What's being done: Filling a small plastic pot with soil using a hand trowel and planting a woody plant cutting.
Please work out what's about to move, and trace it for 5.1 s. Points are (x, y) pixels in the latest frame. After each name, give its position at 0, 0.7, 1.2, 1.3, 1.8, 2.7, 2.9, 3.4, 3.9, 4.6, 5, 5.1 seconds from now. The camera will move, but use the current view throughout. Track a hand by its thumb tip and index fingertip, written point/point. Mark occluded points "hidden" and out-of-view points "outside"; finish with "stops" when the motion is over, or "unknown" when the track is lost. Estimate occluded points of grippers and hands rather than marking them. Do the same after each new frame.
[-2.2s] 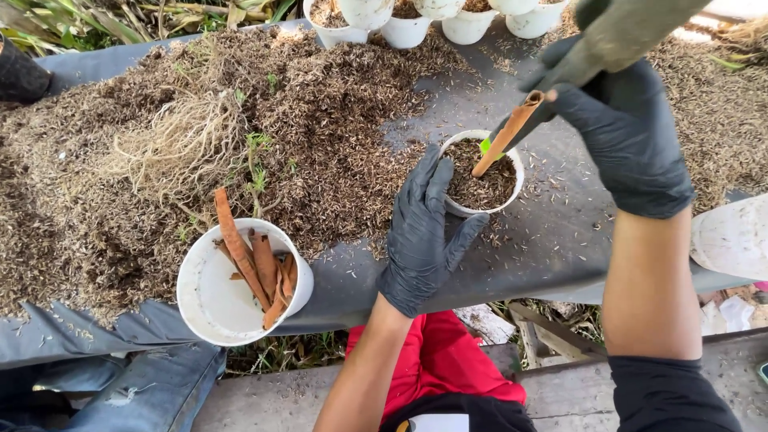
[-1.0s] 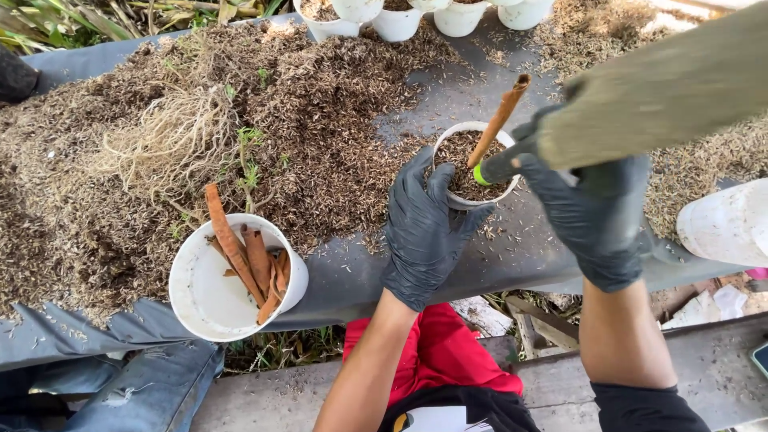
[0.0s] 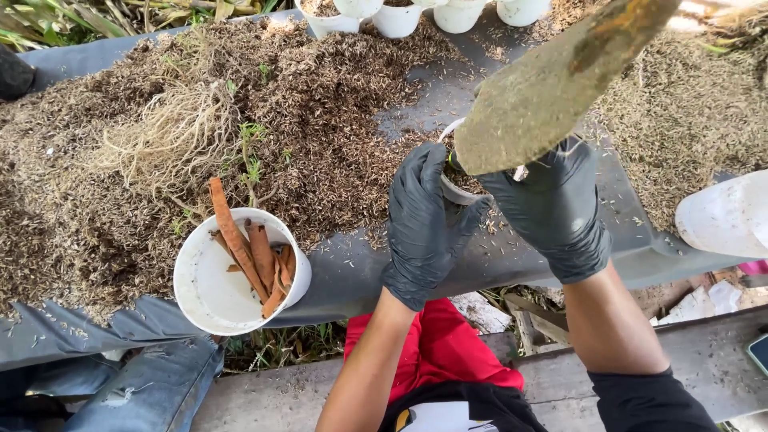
metal hand trowel with black and green handle: (534, 106) (525, 76) (545, 48) (542, 47) (525, 45) (521, 32) (521, 29) (506, 38) (498, 41) (516, 48) (536, 52) (502, 66)
left hand: (487, 198)/(437, 147) (476, 197)/(434, 148) (474, 199)/(434, 151) (472, 199)/(434, 153) (474, 202)/(435, 154) stops
right hand: (470, 151)/(484, 122) (460, 136)/(484, 120) (504, 71)/outside (503, 74)/outside (519, 71)/outside (496, 54)/outside (487, 47)/outside (477, 79)/(499, 48) (476, 63)/(510, 26) (487, 55)/(515, 53) (507, 51)/(542, 80) (479, 82)/(528, 61)

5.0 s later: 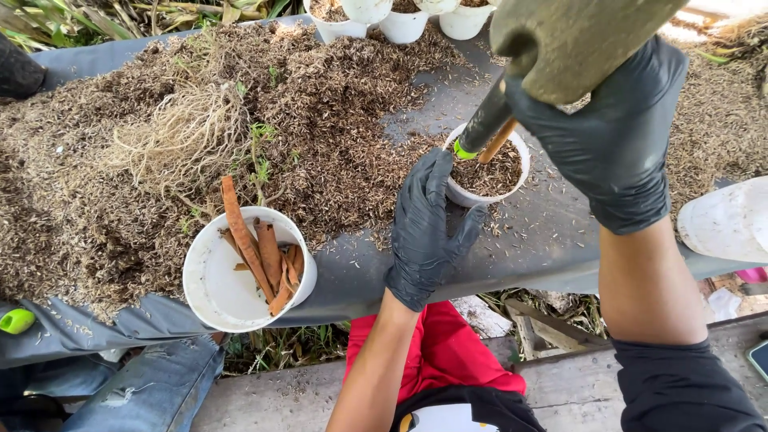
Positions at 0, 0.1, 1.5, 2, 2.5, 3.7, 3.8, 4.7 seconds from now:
metal hand trowel with black and green handle: (546, 54) (512, 67) (570, 100) (590, 104) (605, 84) (605, 54) (587, 64) (637, 89)
right hand: (517, 53)/(552, 81) (489, 83)/(538, 63) (514, 117)/(544, 95) (530, 118)/(592, 85) (572, 91)/(603, 69) (567, 55)/(615, 54) (549, 70)/(595, 47) (578, 92)/(626, 76)

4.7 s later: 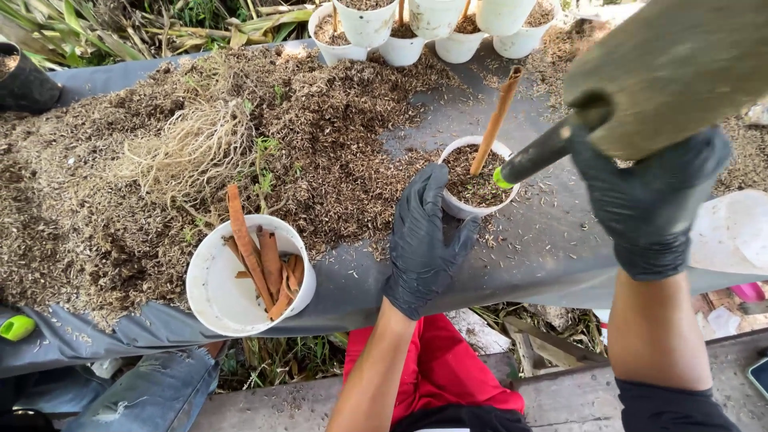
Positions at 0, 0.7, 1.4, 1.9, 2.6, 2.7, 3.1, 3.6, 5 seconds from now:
metal hand trowel with black and green handle: (612, 106) (676, 88) (538, 117) (418, 121) (426, 127) (435, 121) (533, 92) (555, 85) (493, 91)
small white plastic pot with soil: (478, 178) (479, 177) (455, 208) (441, 211) (441, 213) (440, 211) (447, 176) (457, 148) (446, 189)
brown woody stick cutting: (496, 121) (496, 122) (476, 151) (460, 165) (461, 170) (455, 167) (447, 117) (460, 92) (451, 131)
left hand: (473, 217)/(439, 168) (473, 215)/(453, 175) (459, 249)/(433, 216) (440, 256)/(419, 222) (452, 256)/(413, 208) (452, 253)/(414, 212) (469, 212)/(422, 185) (456, 163)/(428, 141) (454, 233)/(422, 198)
right hand: (560, 108)/(602, 94) (671, 77)/(678, 61) (549, 106)/(553, 117) (404, 130)/(429, 113) (425, 126)/(425, 113) (442, 122)/(436, 109) (548, 89)/(533, 67) (587, 69)/(566, 81) (489, 87)/(526, 88)

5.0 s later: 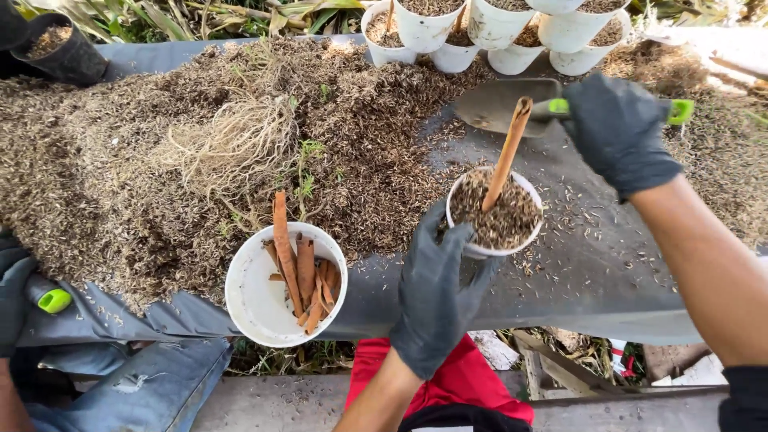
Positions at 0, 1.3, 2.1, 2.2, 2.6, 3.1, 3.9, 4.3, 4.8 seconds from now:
metal hand trowel with black and green handle: (546, 108) (506, 100) (502, 130) (502, 148) (513, 108) (510, 148) (502, 133) (519, 142) (503, 155)
small white plastic pot with soil: (493, 212) (484, 227) stops
brown woody stick cutting: (508, 155) (503, 182) (505, 188) (505, 188) (504, 190) (505, 192) stops
left hand: (495, 257)/(469, 220) (480, 272)/(464, 243) (476, 278)/(468, 249) (475, 279)/(465, 248) stops
right hand: (542, 104)/(582, 109) (509, 98)/(534, 88) (518, 132)/(522, 121) (517, 149)/(501, 139) (534, 121)/(545, 112) (513, 155)/(545, 153) (516, 132)/(539, 134) (534, 135)/(558, 146) (518, 157)/(538, 153)

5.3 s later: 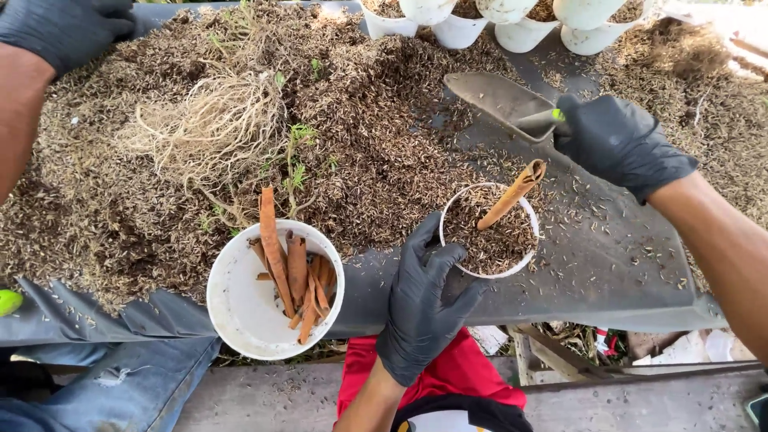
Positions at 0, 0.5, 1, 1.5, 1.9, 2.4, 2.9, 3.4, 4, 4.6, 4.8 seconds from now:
metal hand trowel with black and green handle: (534, 118) (530, 137) (482, 151) (458, 168) (522, 136) (507, 155) (533, 132) (505, 157) (534, 124) (498, 135) (491, 140)
small white plastic pot with soil: (488, 230) (485, 231) (485, 232) (496, 243) stops
brown woody stick cutting: (511, 194) (506, 197) (504, 201) (522, 214) stops
left hand: (478, 280)/(465, 251) (478, 280)/(462, 250) (475, 284)/(460, 254) (483, 292)/(467, 259) stops
right hand: (547, 108)/(555, 138) (547, 146)/(568, 136) (499, 148)/(524, 137) (490, 183)/(476, 184) (559, 156)/(546, 162) (521, 166)/(544, 158) (548, 152)/(569, 142) (530, 143)/(532, 164) (553, 130)/(575, 140) (521, 121)/(538, 144) (518, 128)/(542, 137)

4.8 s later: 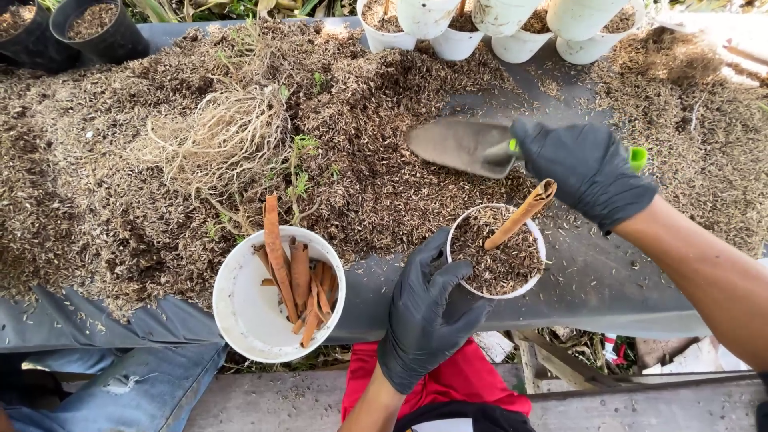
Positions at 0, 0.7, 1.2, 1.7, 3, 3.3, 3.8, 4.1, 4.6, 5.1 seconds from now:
metal hand trowel with black and green handle: (492, 149) (579, 119) (529, 138) (509, 135) (478, 155) (570, 99) (504, 123) (513, 133) (501, 159) (555, 149)
right hand: (518, 137)/(541, 146) (595, 135)/(613, 123) (542, 150)/(564, 164) (531, 147)/(540, 140) (505, 151)/(506, 133) (604, 103)/(601, 105) (540, 118)/(547, 109) (542, 133)/(550, 116) (534, 158)/(530, 140) (585, 161)/(588, 145)

